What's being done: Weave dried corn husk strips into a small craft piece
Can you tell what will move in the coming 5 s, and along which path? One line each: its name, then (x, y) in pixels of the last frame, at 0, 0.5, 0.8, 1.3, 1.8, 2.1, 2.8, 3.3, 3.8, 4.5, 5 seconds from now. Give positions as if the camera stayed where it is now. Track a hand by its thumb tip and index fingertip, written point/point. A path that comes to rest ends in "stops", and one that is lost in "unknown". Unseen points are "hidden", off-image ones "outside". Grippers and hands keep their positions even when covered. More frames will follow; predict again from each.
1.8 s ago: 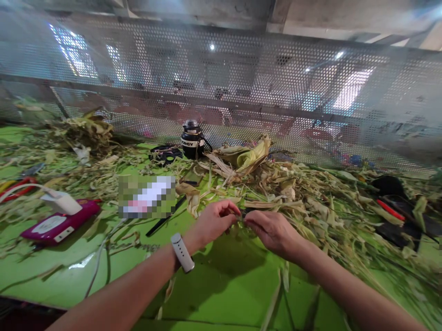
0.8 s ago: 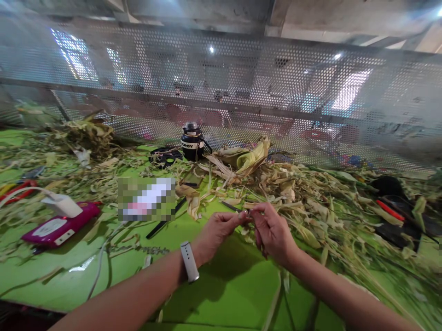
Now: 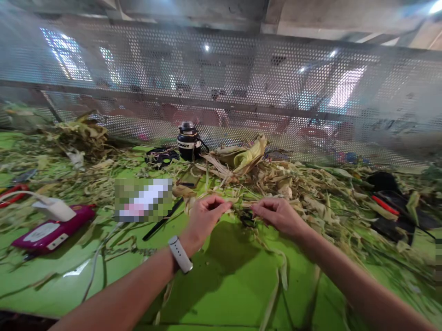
small woven corn husk piece: (236, 209) (223, 199) (232, 205) (238, 213) (247, 217) (247, 217) (244, 210) (226, 192) (240, 211) (230, 198) (222, 187)
left hand: (232, 204)/(228, 211) (216, 191)/(213, 197) (226, 202)/(221, 207) (237, 208)/(232, 216) (250, 224)/(248, 219) (249, 224)/(249, 216) (243, 214)/(241, 214) (225, 195)/(225, 194) (240, 221)/(237, 214) (228, 205)/(226, 200) (219, 192)/(217, 186)
right hand: (251, 208)/(256, 220) (255, 204)/(264, 214) (272, 186)/(276, 197) (240, 229)/(254, 225) (251, 210)/(253, 221) (250, 208)/(252, 220) (263, 193)/(258, 204) (271, 189)/(273, 188) (252, 214)/(252, 219) (266, 192)/(270, 201) (261, 228)/(260, 222)

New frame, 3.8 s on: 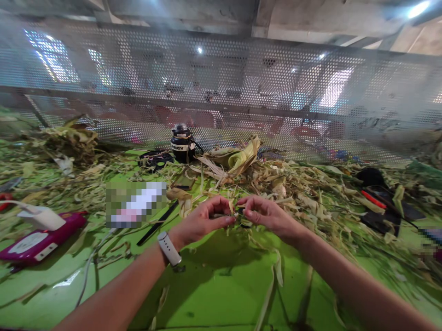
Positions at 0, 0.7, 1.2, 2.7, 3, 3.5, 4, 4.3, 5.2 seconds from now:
small woven corn husk piece: (235, 211) (224, 199) (216, 188) (214, 187) (214, 186) (215, 188) (211, 182) (211, 181) (216, 181)
black-handled scissors: (242, 218) (242, 218) (246, 217) (243, 205) (244, 205) (245, 206) (241, 211) stops
left hand: (235, 221)/(232, 214) (223, 206)/(221, 200) (214, 193)/(211, 187) (216, 194)/(214, 187) (215, 193)/(214, 187) (217, 195)/(215, 188) (207, 186)/(207, 186) (206, 189)/(209, 188) (212, 193)/(216, 196)
right hand: (246, 213)/(247, 218) (260, 191)/(264, 200) (257, 227)/(255, 221) (245, 216)/(251, 215) (246, 216)/(251, 216) (244, 213)/(253, 217) (246, 215)/(248, 228) (242, 216)/(245, 229) (237, 220)/(248, 222)

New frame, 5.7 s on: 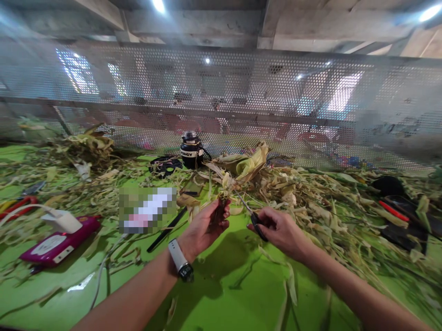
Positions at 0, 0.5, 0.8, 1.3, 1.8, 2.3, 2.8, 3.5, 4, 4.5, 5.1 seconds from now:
small woven corn husk piece: (226, 189) (230, 199) (231, 199) (232, 200) (232, 200) (235, 202) (237, 206) (233, 203) (230, 201) (227, 197) (248, 218)
black-handled scissors: (253, 217) (260, 220) (260, 220) (258, 219) (255, 220) (254, 218) (259, 224) (258, 216) (256, 218) (253, 224) (244, 226)
left hand: (220, 201)/(226, 204) (227, 204)/(225, 214) (228, 204)/(224, 216) (225, 203)/(226, 214) (224, 202)/(225, 213) (232, 206)/(232, 210) (236, 212)/(236, 218) (231, 204)/(227, 197) (227, 203)/(221, 201) (225, 200)/(221, 198) (249, 227)/(243, 215)
right hand: (251, 226)/(261, 229) (257, 231)/(265, 229) (255, 232)/(265, 230) (254, 229)/(267, 230) (251, 228)/(267, 229) (252, 230)/(265, 230) (251, 230)/(265, 233) (250, 223)/(261, 228) (253, 214)/(255, 229) (254, 228)/(260, 230) (249, 222)/(250, 226)

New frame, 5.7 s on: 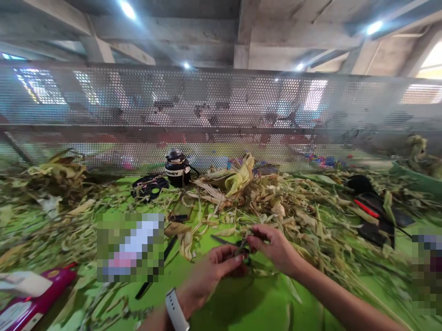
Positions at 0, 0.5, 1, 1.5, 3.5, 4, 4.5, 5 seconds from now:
small woven corn husk piece: (242, 248) (236, 246) (237, 244) (241, 269) (221, 233) (223, 233) stops
left hand: (245, 256)/(245, 256) (234, 244)/(235, 256) (236, 246)/(237, 241) (246, 275)/(250, 275) (218, 232)/(223, 235) (219, 237)/(221, 236) (222, 236)/(223, 238) (225, 237)/(225, 240)
right hand: (246, 238)/(252, 247) (238, 248)/(237, 241) (237, 241)/(232, 234) (239, 257)/(247, 266) (222, 195)/(222, 210) unknown

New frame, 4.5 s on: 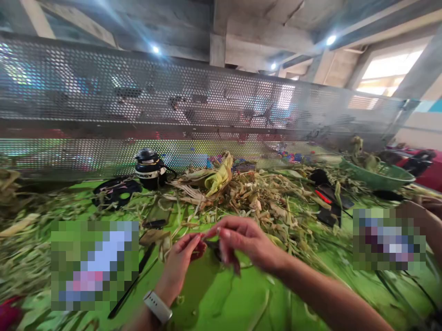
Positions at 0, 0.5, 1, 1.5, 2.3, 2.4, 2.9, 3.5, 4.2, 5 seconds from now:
wide pale corn husk leaf: hidden hidden hidden hidden (231, 209) (234, 207) (210, 194) (234, 240) (205, 232) (212, 244)
left hand: (203, 237)/(204, 239) (206, 237)/(206, 240) (206, 237)/(206, 240) (206, 238)/(206, 239) (227, 218)/(221, 210) (232, 206)/(228, 210) (205, 187)/(206, 187) (239, 242)/(237, 240) (200, 228)/(196, 224) (214, 235)/(215, 231)
right hand: (222, 227)/(208, 237) (252, 189)/(248, 188) (255, 173)/(253, 173) unknown

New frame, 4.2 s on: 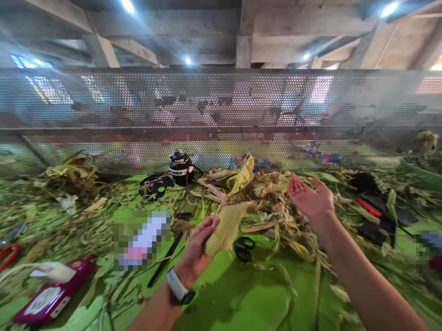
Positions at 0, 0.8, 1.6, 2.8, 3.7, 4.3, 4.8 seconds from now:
wide pale corn husk leaf: (225, 229) (231, 241) (225, 242) (226, 249) (226, 236) (237, 238) (235, 236)
left hand: (220, 224)/(217, 220) (234, 233)/(235, 230) (222, 222)/(220, 217) (212, 214)/(209, 208) (224, 221)/(224, 217) (234, 236)/(235, 234) (229, 228)/(228, 234)
right hand: (312, 181)/(302, 175) (235, 238)/(239, 246) (236, 237)/(245, 247) (231, 253)/(243, 259) (236, 231)/(241, 236) (236, 236)/(235, 239) (239, 229)/(240, 236)

